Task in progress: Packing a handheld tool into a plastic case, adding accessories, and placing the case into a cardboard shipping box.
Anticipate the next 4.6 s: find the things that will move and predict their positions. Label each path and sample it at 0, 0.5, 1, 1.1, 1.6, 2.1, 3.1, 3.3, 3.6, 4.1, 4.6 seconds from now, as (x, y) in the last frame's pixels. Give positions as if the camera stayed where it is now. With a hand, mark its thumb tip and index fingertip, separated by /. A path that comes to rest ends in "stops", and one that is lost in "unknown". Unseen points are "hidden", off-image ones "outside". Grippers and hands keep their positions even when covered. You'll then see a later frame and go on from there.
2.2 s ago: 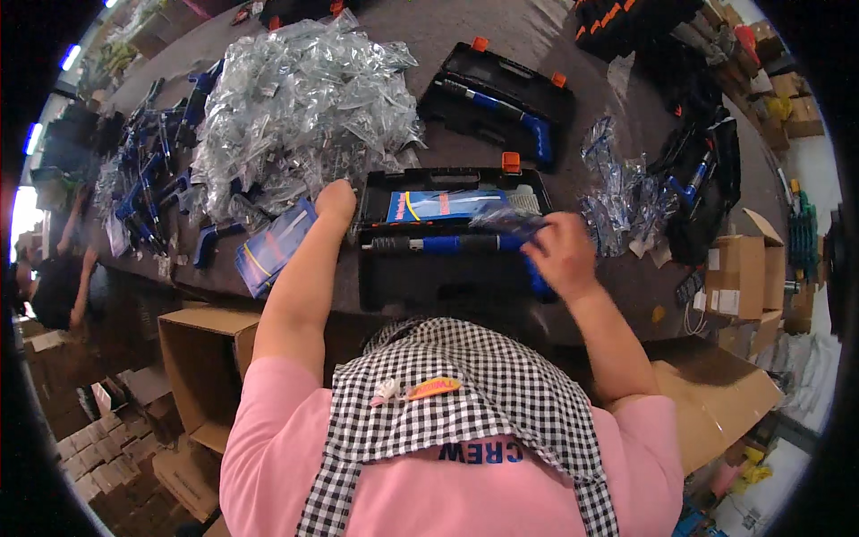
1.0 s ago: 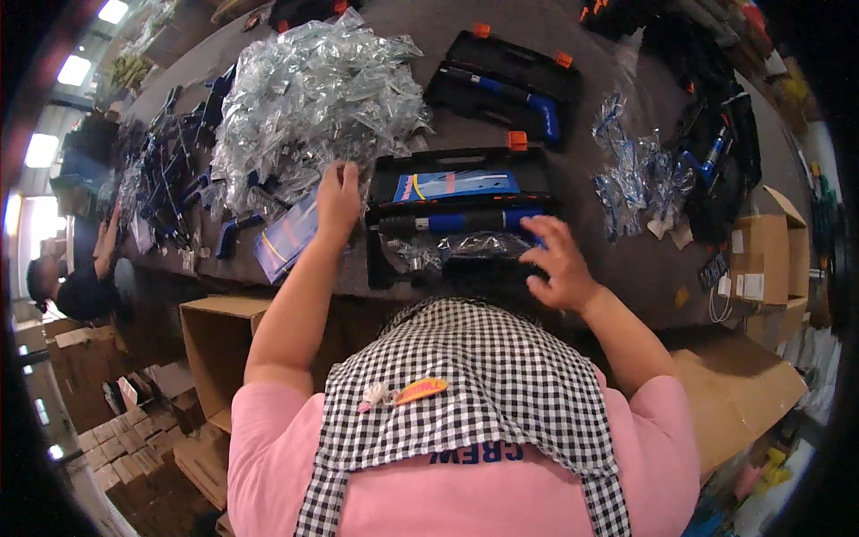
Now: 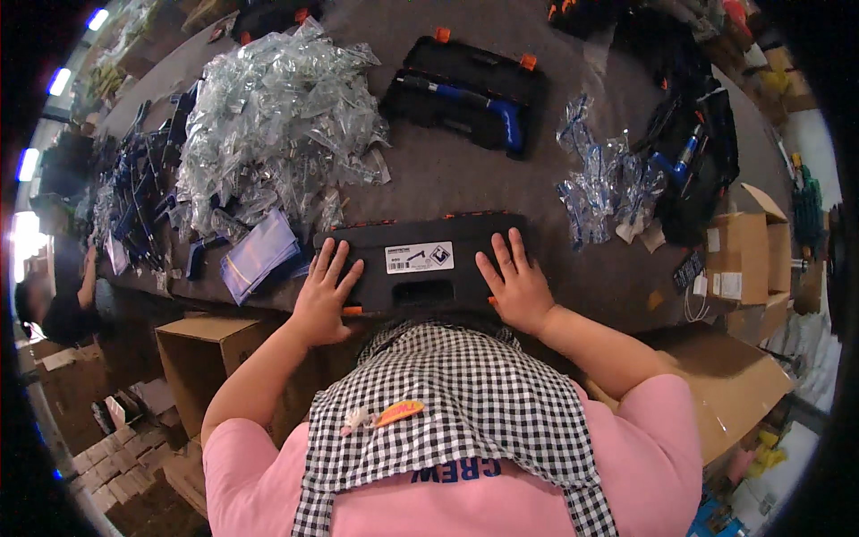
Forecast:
black tool case with orange latches: (464, 94) (464, 94) (460, 95) (477, 93) (436, 214) (421, 240) stops
clear bag of metal parts: hidden hidden (298, 170) (303, 164) (347, 211) (373, 297) (359, 293) stops
bagged safety glasses: hidden hidden hidden hidden hidden (589, 190) (455, 234) (418, 272) (399, 295) (397, 294) (423, 293)
left hand: (354, 321)/(362, 264) (349, 297)/(321, 238) (312, 181)/(311, 182) (314, 178)/(312, 180) (326, 248)/(317, 235) (347, 314)/(356, 301) (299, 250)/(276, 235) (289, 248)/(274, 236) (269, 243)/(266, 244) (271, 244)/(267, 245) (250, 242)/(254, 237)
right hand: (493, 293)/(480, 255) (548, 153)/(549, 153) (531, 150)/(532, 146) (538, 152)/(537, 145) (553, 277)/(548, 230) (592, 182)/(609, 186) (520, 249)/(543, 241) (507, 274)/(514, 271) (484, 289)/(487, 284) (473, 296)/(473, 288) (490, 298)/(488, 284)

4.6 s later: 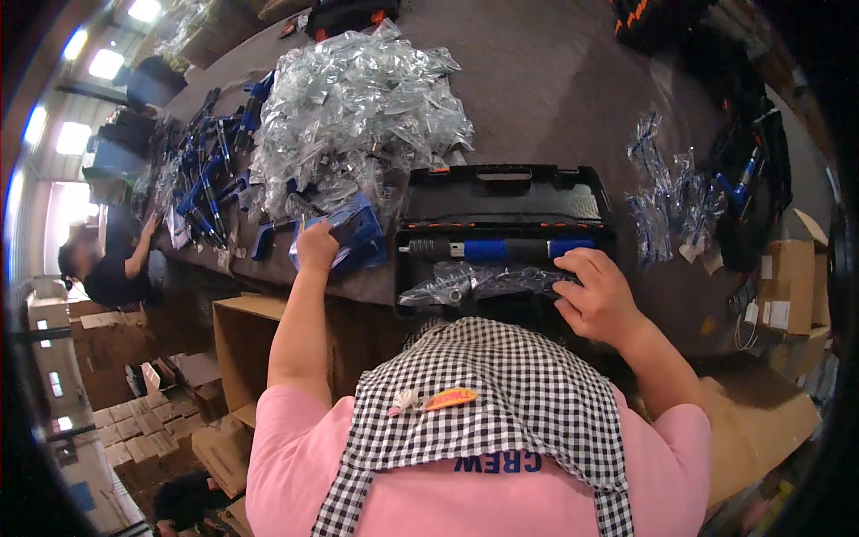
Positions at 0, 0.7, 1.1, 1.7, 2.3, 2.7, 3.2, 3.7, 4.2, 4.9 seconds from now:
black tool case with orange latches: hidden hidden hidden hidden hidden hidden (507, 293) (329, 358) (264, 363) (324, 363)
black tool case with orange latches: (503, 244) (503, 244) (504, 233) (505, 278) (508, 277) (508, 272) (498, 266) (177, 421) (189, 401) (249, 369)
blue instruction booklet: (338, 228) (514, 203) (503, 198) hidden hidden hidden hidden hidden hidden hidden
left hand: (325, 230)/(329, 226) (529, 212)/(527, 193) (390, 128)/(422, 151) (428, 339)/(445, 270) (422, 315)/(441, 270) (523, 343)/(516, 312) (548, 338)/(536, 322) (201, 395)/(254, 368) (175, 378)/(212, 377) (271, 343)/(289, 363)
right hand: (564, 303)/(563, 289) (550, 311)/(549, 274) (659, 239)/(655, 222) (575, 337)/(567, 261) (579, 307)/(568, 266) (531, 348)/(523, 336) (507, 308)/(499, 290) (275, 363)/(265, 333) (235, 359)/(232, 365) (304, 360)/(310, 363)

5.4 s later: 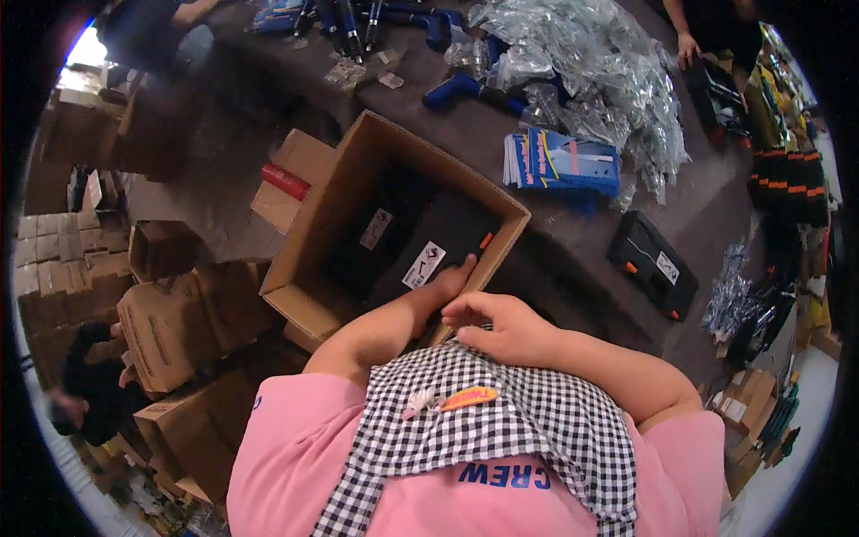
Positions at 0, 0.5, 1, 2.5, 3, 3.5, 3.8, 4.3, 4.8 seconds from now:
black tool case with orange latches: (432, 258) (459, 250) (456, 278) hidden hidden hidden hidden hidden hidden
black tool case with orange latches: (654, 264) (654, 264) (633, 265) (372, 246) (456, 231) stops
black tool case with orange latches: (718, 97) (718, 97) (718, 97) (718, 97) (718, 97) (768, 210) (761, 212) (740, 237) (716, 283)
left hand: (475, 257)/(470, 276) (478, 259)/(463, 264) (581, 316)/(590, 251) (391, 228)/(386, 223) (623, 229)/(633, 212) (716, 130)/(703, 132) (706, 176)/(690, 167) (676, 235)/(658, 234) (684, 286)/(665, 292)
right hand: (465, 329)/(450, 309) (645, 286)/(625, 291) (648, 289)/(636, 271) (618, 267)/(613, 262) (701, 194)/(677, 186) (700, 196)/(682, 180) (692, 203)/(679, 191) (691, 275)/(682, 267) (689, 326)/(680, 323)

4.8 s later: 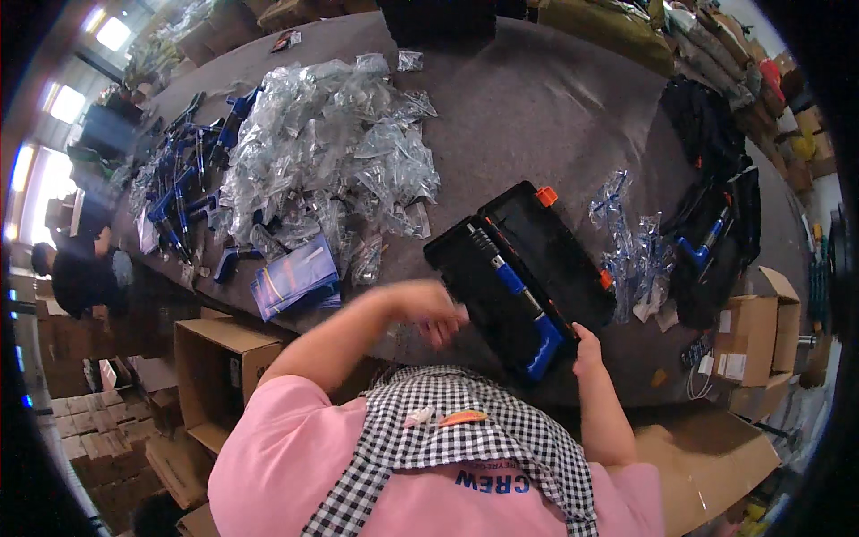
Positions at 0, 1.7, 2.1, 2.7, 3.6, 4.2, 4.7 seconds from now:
black tool case with orange latches: (521, 279) (444, 266) stops
clear bag of metal parts: hidden (331, 214) (398, 297) (391, 303) (391, 303) (391, 303) hidden
bagged safety glasses: hidden (623, 202) (458, 285) (434, 305) (441, 310) stops
blue instruction booklet: hidden hidden (322, 305) (350, 292) (354, 302) (308, 293) (410, 259)
left hand: (466, 316)/(451, 334) (333, 243)/(326, 230) (377, 306)/(379, 303) (345, 327)/(330, 307) (337, 317)/(320, 315) (287, 300)/(292, 304) (384, 266)/(397, 286)
right hand: (578, 321)/(566, 323) (611, 213)/(617, 210) (505, 282)/(491, 257) (480, 307)/(456, 288) (503, 304)/(499, 281) (446, 311)/(447, 289) (455, 259)/(459, 250)

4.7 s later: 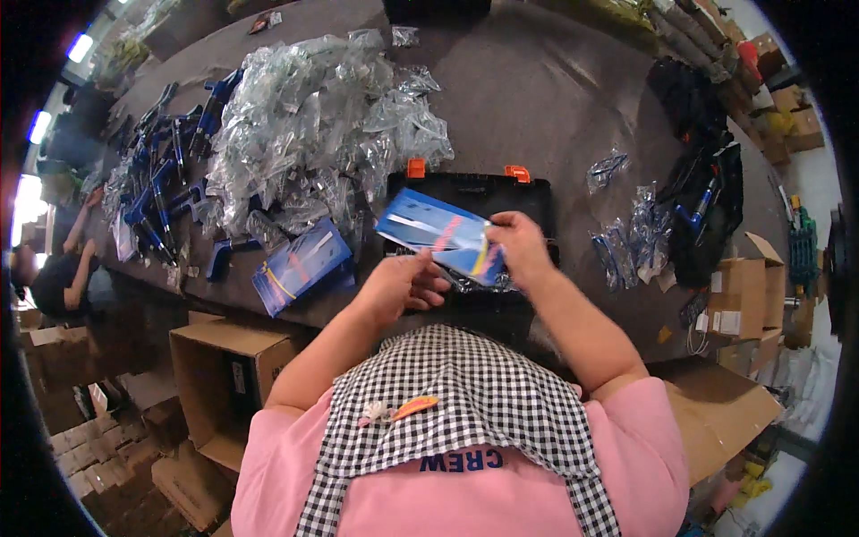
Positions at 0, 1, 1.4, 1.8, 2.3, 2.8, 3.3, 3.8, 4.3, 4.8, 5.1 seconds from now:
black tool case with orange latches: (470, 235) (479, 270) (465, 278) (468, 276) (465, 264) (476, 267) (475, 262) (485, 265) (195, 390) (250, 380) (245, 375)
black tool case with orange latches: hidden (467, 218) (467, 218) (467, 218) (467, 218) (467, 218) (467, 218) (467, 218) (467, 218) (460, 250) (468, 247)
left hand: (417, 241)/(429, 262) (381, 218)/(401, 242) (411, 327)/(431, 268) (404, 316)/(428, 269) (476, 299)/(479, 290) (420, 298)/(421, 245) (412, 291)/(420, 254) (502, 295)/(487, 274) (241, 409)/(229, 419) (255, 375)/(253, 379) (227, 360)/(224, 361)
right hand: (485, 232)/(486, 223) (631, 246)/(621, 232) (527, 322)/(526, 273) (529, 305)/(525, 271) (544, 310)/(537, 270) (556, 296)/(547, 261) (555, 284)/(547, 257) (561, 291)/(556, 273) (506, 287)/(499, 253) (441, 279)/(426, 266) (449, 320)/(443, 304)

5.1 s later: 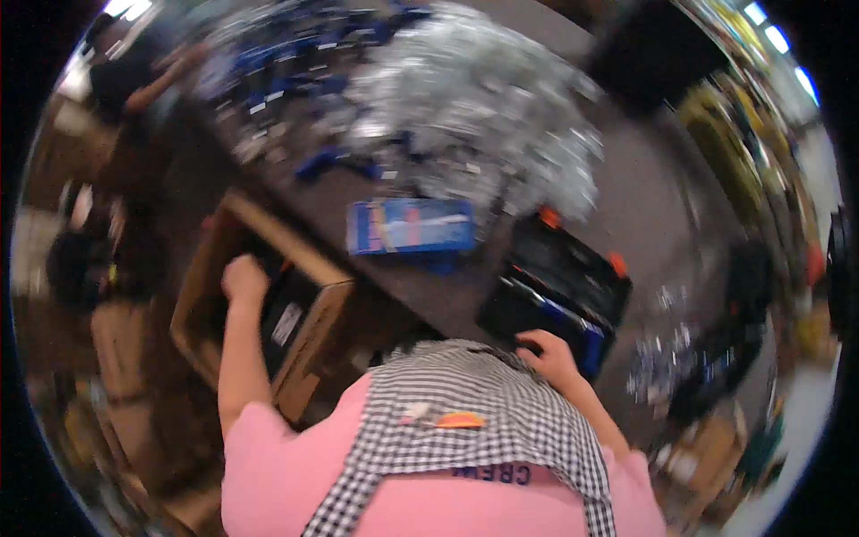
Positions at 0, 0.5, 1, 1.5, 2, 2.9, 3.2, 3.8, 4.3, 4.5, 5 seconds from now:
black tool case with orange latches: (268, 289) hidden hidden hidden (280, 318) (280, 318) (280, 318) (280, 318) hidden hidden hidden
clear bag of metal parts: hidden hidden (537, 175) (536, 203) (510, 312) stops
bagged safety glasses: hidden (639, 366) (639, 366) (639, 359) (616, 341) (549, 331) (541, 329) stops
blue instruction booklet: (411, 226) (411, 226) (411, 226) (411, 226) (411, 226) (414, 229) (408, 220) (434, 236) (570, 281) stops
left hand: (264, 265)/(257, 263) (511, 253)/(494, 240) (542, 196)/(519, 180) (521, 212)/(533, 193) (494, 312)/(505, 301) (442, 249)/(433, 217) (420, 249)/(418, 223) (462, 222)/(466, 216) (564, 304)/(565, 298) (561, 300)/(568, 296) (562, 286)/(563, 284)
right hand: (522, 352)/(522, 335) (559, 349)/(549, 346) (576, 366)/(597, 361) (625, 372)/(640, 372) (633, 343)/(637, 334) (565, 352)/(563, 333) (561, 350)/(558, 334) stops

